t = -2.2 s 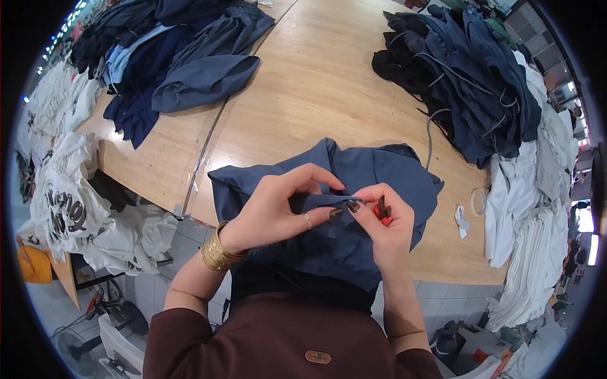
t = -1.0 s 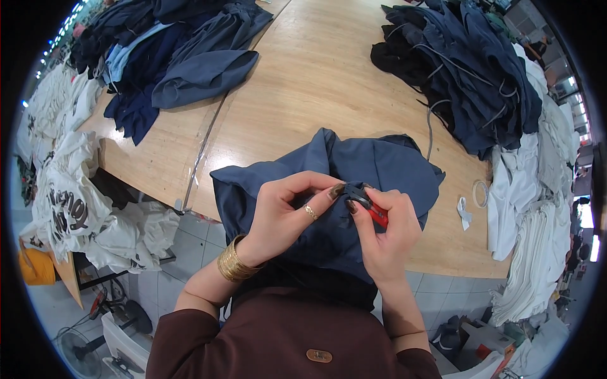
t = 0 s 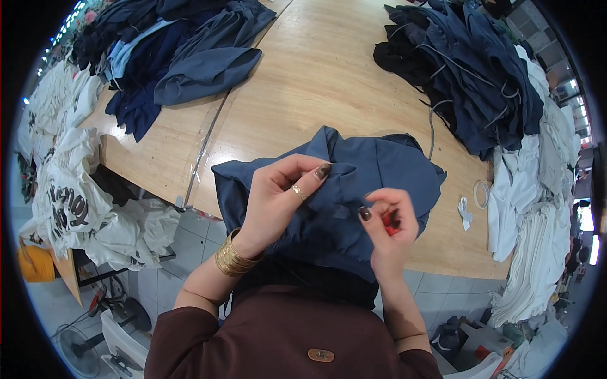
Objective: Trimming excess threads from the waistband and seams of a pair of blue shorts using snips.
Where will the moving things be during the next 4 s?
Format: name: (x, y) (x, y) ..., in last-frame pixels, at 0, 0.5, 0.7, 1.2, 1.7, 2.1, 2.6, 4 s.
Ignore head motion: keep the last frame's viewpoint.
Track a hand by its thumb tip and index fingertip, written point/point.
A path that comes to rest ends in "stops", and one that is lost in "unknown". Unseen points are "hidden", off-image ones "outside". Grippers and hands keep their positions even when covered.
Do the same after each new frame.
blue drawstring shorts: (332, 195) (331, 195) (331, 194) (330, 192) (329, 192) (331, 193) (331, 193) (317, 147)
red thread snips: (390, 221) (378, 217) (377, 221) (377, 219) (371, 215) (371, 215) (373, 215) (395, 214)
left hand: (321, 173)/(327, 167) (308, 176)/(314, 159) (330, 210)/(330, 195) (323, 203)/(327, 190) (324, 204)/(328, 193) (324, 204)/(330, 193) (324, 203)/(330, 192) (277, 211)/(284, 190)
right hand: (357, 208)/(371, 195) (346, 209)/(353, 209) (347, 213)/(354, 210) (355, 213)/(377, 196) (351, 210)/(365, 197) (351, 208)/(364, 199) (353, 207)/(365, 198) (388, 214)/(390, 193)

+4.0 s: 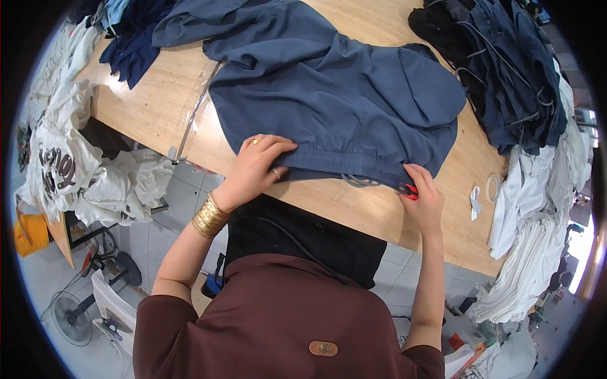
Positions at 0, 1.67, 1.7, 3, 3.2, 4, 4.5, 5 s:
blue drawstring shorts: (337, 102) (342, 93) (342, 94) (337, 115) (336, 112) (335, 110) stops
red thread snips: (410, 190) (462, 148) (461, 146) (392, 180) (397, 176) (420, 161) (367, 194) (393, 181)
left hand: (283, 169)/(294, 146) (260, 92)/(267, 104) (260, 92)/(267, 103) (288, 239)/(294, 229) (236, 252)/(244, 244) (276, 177)/(288, 171) (321, 208)/(332, 199) (327, 182)/(336, 185)
right hand: (402, 188)/(409, 167) (443, 143)/(440, 140) (442, 142)/(439, 139) (388, 178)/(393, 162) (394, 173)/(398, 160) (410, 155)/(418, 142) (358, 189)/(356, 178) (368, 179)/(369, 168)

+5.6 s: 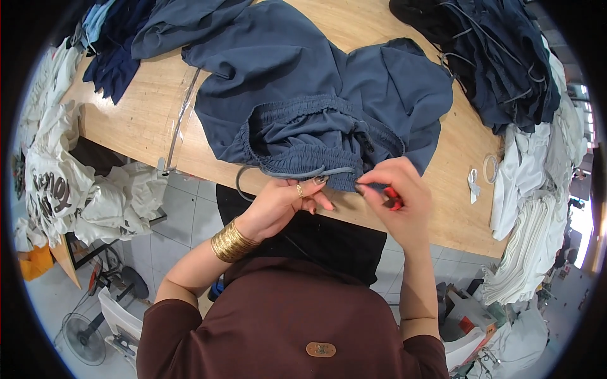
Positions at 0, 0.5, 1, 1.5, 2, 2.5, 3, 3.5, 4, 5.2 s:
blue drawstring shorts: (322, 99) (324, 98) (324, 98) (327, 99) (325, 98) (323, 96) (317, 109) stops
red thread snips: (392, 197) (388, 206) (392, 192) (388, 193) (384, 194) (382, 184) (404, 196) (377, 186) (372, 186) (371, 193)
left hand: (317, 179)/(326, 187) (313, 177)/(324, 186) (335, 180)/(330, 189) (338, 186)/(340, 182) (336, 186)/(338, 179) (333, 189)/(335, 176) (276, 151)/(301, 143) (310, 173)/(317, 161) (314, 173)/(319, 153) (316, 176)/(322, 157)
right hand: (364, 188)/(369, 176) (362, 189)/(371, 180) (371, 185)/(380, 173) (367, 193)/(384, 182) (366, 192)/(382, 183) (354, 190)/(368, 161) (378, 198)/(385, 187) (357, 192)/(375, 169) (362, 189)/(375, 176) (355, 191)/(373, 178)

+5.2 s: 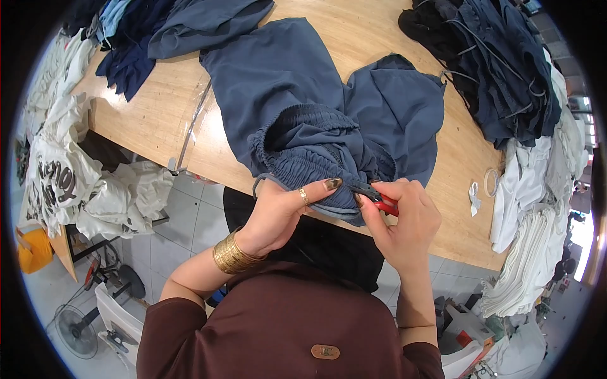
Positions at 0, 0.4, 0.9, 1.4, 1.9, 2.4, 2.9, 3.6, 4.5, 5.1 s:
blue drawstring shorts: (327, 121) (327, 121) (328, 120) (327, 121) (329, 120) (327, 123) (331, 134) (348, 164) (347, 154) (347, 154)
red thread snips: (377, 200) (383, 199) (374, 199) (375, 198) (377, 198) (403, 183) (351, 142) (492, 159) (388, 212) (380, 219)
left hand: (327, 182)/(333, 165) (327, 185)/(334, 172) (328, 181)/(332, 168) (331, 180)/(333, 166) (333, 181)/(334, 163) (326, 191)/(337, 177) (325, 229)/(336, 220) (292, 163)/(286, 178) (339, 197)/(334, 197) (341, 199)/(332, 199)
right hand: (362, 198)/(379, 186) (364, 205)/(378, 195) (360, 198)/(377, 189) (360, 195)/(376, 187) (363, 194)/(379, 187) (385, 175)/(392, 167) (334, 160)/(324, 131) (479, 166)/(484, 173) (369, 214)/(384, 197) (374, 217)/(382, 204)

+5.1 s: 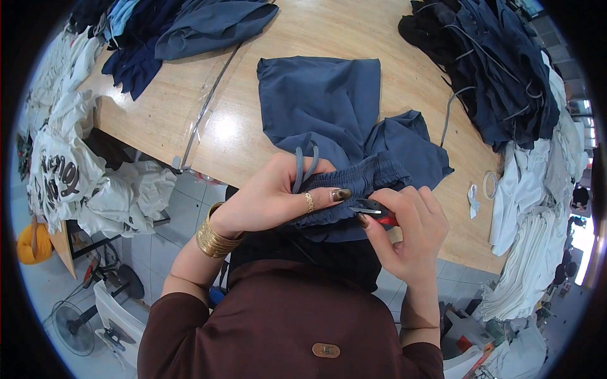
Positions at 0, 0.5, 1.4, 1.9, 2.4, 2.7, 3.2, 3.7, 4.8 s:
red thread snips: (378, 214) (378, 212) (383, 204) (378, 210) (374, 209) (373, 210) (386, 223) (385, 207) (417, 191)
left hand: (341, 194)/(332, 195) (340, 193)/(331, 197) (341, 190)/(330, 194) (339, 193)/(328, 194) (340, 195)/(336, 195) (339, 198)/(335, 195) (338, 186)/(334, 193) (343, 180)/(327, 192) (321, 187)/(323, 187)
right hand: (373, 213)/(380, 199) (369, 216)/(377, 197) (365, 209)/(375, 194) (365, 214)/(377, 204) (360, 214)/(375, 204) (363, 214)/(376, 205) (353, 214)/(364, 196) (365, 210)/(382, 193) (390, 196)/(394, 200)

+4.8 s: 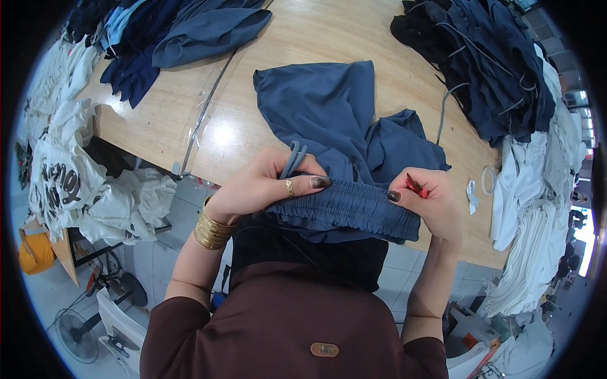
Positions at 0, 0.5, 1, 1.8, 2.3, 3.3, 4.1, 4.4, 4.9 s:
blue drawstring shorts: (343, 161) (342, 147) hidden hidden hidden hidden hidden hidden hidden
red thread snips: (414, 187) (410, 150) hidden (375, 139) (379, 140) (435, 143) (456, 164) (450, 166) (387, 199)
blue shorts with white logo: (211, 36) (211, 36) (211, 36) (211, 36) (213, 34) (289, 58) (378, 156) (386, 151) (375, 150)
left hand: (318, 186)/(321, 186) (299, 166)/(311, 161) (258, 150)/(256, 132) (263, 149)/(262, 129) (222, 63)/(222, 59) (363, 131)/(360, 127) (299, 59)/(288, 59) (297, 145)/(297, 127) (275, 160)/(273, 161)
right hand: (388, 193)/(392, 196) (411, 148)/(403, 136) unknown

